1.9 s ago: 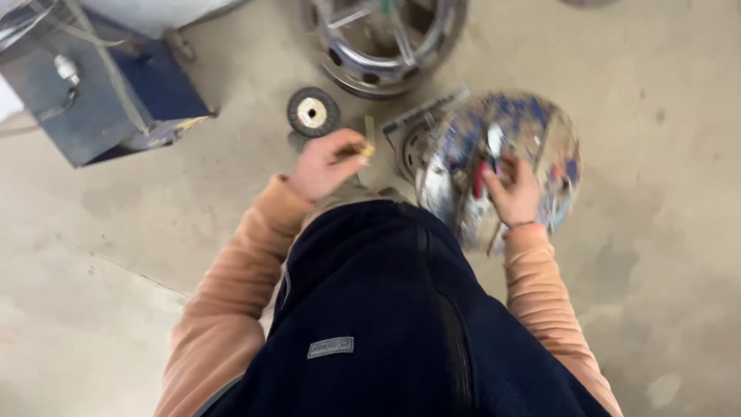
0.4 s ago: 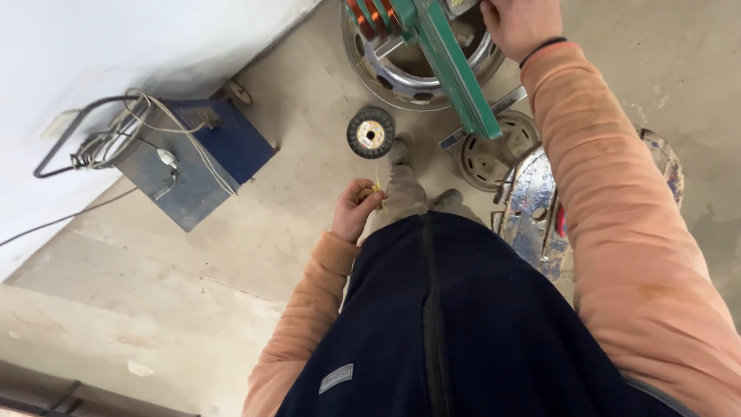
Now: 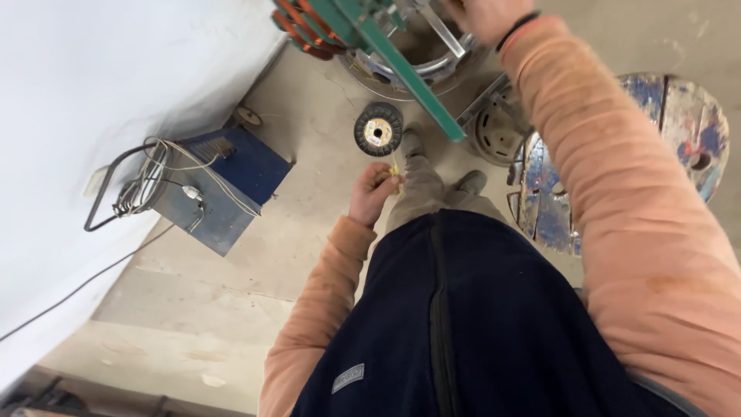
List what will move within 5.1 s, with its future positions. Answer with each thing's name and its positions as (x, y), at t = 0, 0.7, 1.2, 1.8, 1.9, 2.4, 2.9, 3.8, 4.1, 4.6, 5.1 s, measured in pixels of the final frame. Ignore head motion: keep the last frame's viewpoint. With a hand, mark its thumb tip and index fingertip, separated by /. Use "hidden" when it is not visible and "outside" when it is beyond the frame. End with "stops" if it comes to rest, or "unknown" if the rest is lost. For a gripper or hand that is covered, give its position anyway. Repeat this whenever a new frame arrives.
red and black handled pliers: (571, 172) (571, 172) (571, 172) (631, 126) (631, 116) (651, 55) outside outside (563, 41) (541, 42) (569, 33)
bundle of short yellow wires: (395, 171) (570, 190) (626, 126) (665, 80) stops
yellow wire piece: hidden hidden hidden hidden hidden hidden hidden outside (548, 8) (516, 52) (509, 65)
left hand: (397, 180)/(394, 170) (555, 195)/(557, 189) (626, 145)/(641, 118) (489, 169)/(483, 162) (458, 169)/(452, 163) (422, 145)/(418, 141) (431, 204)/(423, 204) (439, 122)/(430, 117) (503, 103)/(504, 62) (510, 80)/(504, 72) (508, 79)/(511, 82)

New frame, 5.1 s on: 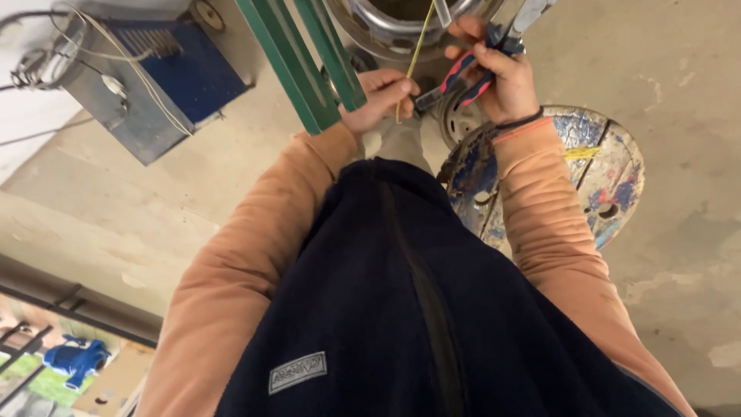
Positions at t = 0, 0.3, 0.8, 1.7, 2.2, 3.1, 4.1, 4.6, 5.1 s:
red and black handled pliers: (498, 49) (470, 71) (440, 76) (437, 66) (461, 59) (444, 121) (477, 54) stops
yellow wire piece: (413, 64) (403, 67) (405, 80) (401, 79) (407, 59) (460, 57) (439, 38) stops
left hand: (406, 82)/(414, 87) (396, 84)/(409, 79) (399, 96)/(411, 75) (395, 96)/(409, 80) (367, 81)/(371, 72) unknown
right hand: (481, 50)/(468, 23) (458, 90)/(456, 77) (447, 92)/(431, 66) (443, 81)/(432, 62) (453, 87)/(450, 71) (432, 131)/(429, 126) (485, 84)/(470, 55) (481, 80)/(465, 54) (475, 76)/(470, 60)

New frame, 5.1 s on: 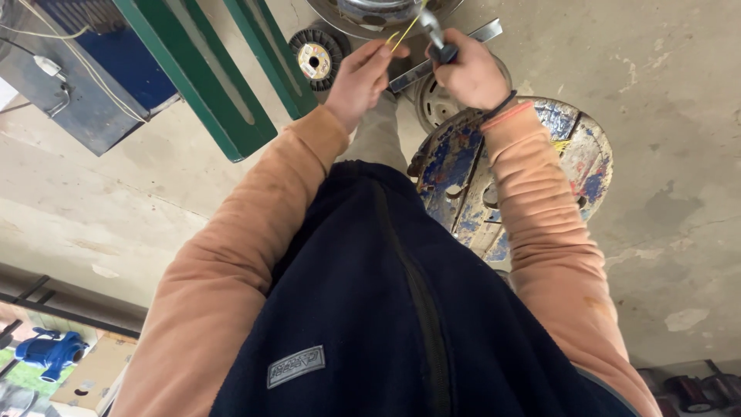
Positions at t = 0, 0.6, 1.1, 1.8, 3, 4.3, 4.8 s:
red and black handled pliers: (439, 46) (434, 93) (417, 110) (410, 116) (447, 27) (594, 104) (608, 205)
yellow wire piece: (402, 37) (438, 26) (428, 32) (415, 57) (410, 22) (467, 115) (554, 151)
left hand: (385, 51)/(402, 55) (432, 42)/(449, 35) outside/(420, 16) outside/(408, 6) (409, 25)/(429, 25) (461, 117)/(466, 118) (542, 158)/(561, 152)
right hand: (439, 71)/(434, 54) (423, 110)/(421, 93) (406, 136)/(403, 120) (401, 142)/(397, 136) (457, 57)/(435, 25) (581, 115)/(612, 79) (604, 209)/(652, 213)

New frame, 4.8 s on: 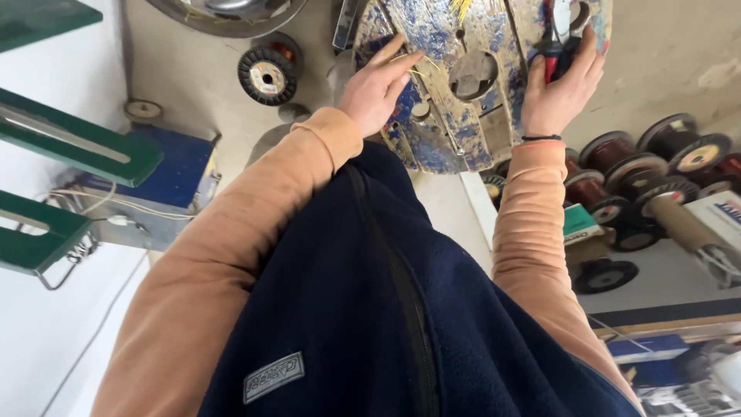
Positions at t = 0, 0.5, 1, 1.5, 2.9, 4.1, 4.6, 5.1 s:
red and black handled pliers: (557, 46) (505, 62) stops
yellow wire piece: (411, 60) (343, 91) (197, 161) (187, 212) (166, 220) (174, 211) (173, 212) (168, 207)
yellow wire piece: hidden (370, 72) (289, 123) stops
left hand: (405, 76)/(420, 55) (332, 101)/(340, 88) (204, 170)/(205, 160) (181, 227)/(179, 219) (153, 229)/(166, 232) (155, 223)/(174, 230) (158, 220)/(180, 228) (156, 222)/(178, 223)
right hand: (537, 62)/(590, 29) (360, 89)/(364, 108) (243, 138)/(255, 148) (202, 204)/(225, 210) (169, 214)/(183, 211) (179, 200)/(198, 212) (177, 200)/(187, 200) (192, 209)/(182, 197)

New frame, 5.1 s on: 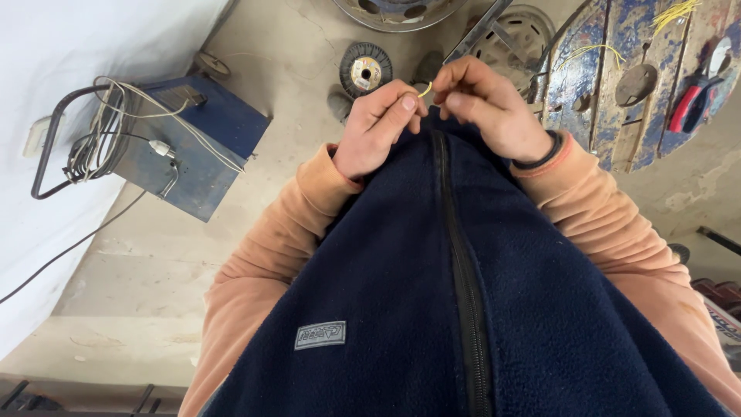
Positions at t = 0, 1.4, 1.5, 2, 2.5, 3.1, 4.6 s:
yellow wire piece: (425, 90) (426, 103) (425, 103) (423, 103) (459, 89) (468, 80) (480, 89)
left hand: (411, 100)/(420, 114) (416, 109)/(413, 102) (417, 108)/(413, 100) (418, 111)/(417, 101) (428, 136)/(429, 127) (456, 89)/(461, 68) (438, 113)/(426, 126)
right hand: (450, 101)/(439, 86) (441, 95)/(437, 95) (441, 95)/(437, 94) (431, 107)/(427, 98) (483, 59)/(482, 62) (488, 81)/(491, 78) (540, 80)/(540, 83)

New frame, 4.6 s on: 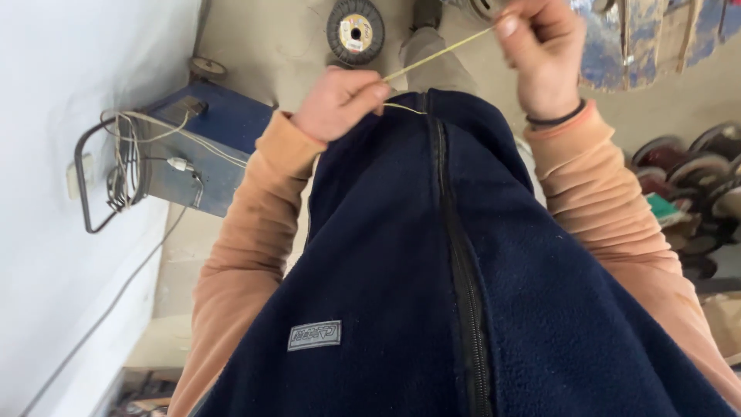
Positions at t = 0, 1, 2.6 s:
yellow wire piece: (434, 56) (381, 91) outside
left hand: (391, 95)/(386, 110) (389, 103)/(388, 96) outside
right hand: (502, 26)/(503, 28) (398, 86)/(398, 78) outside

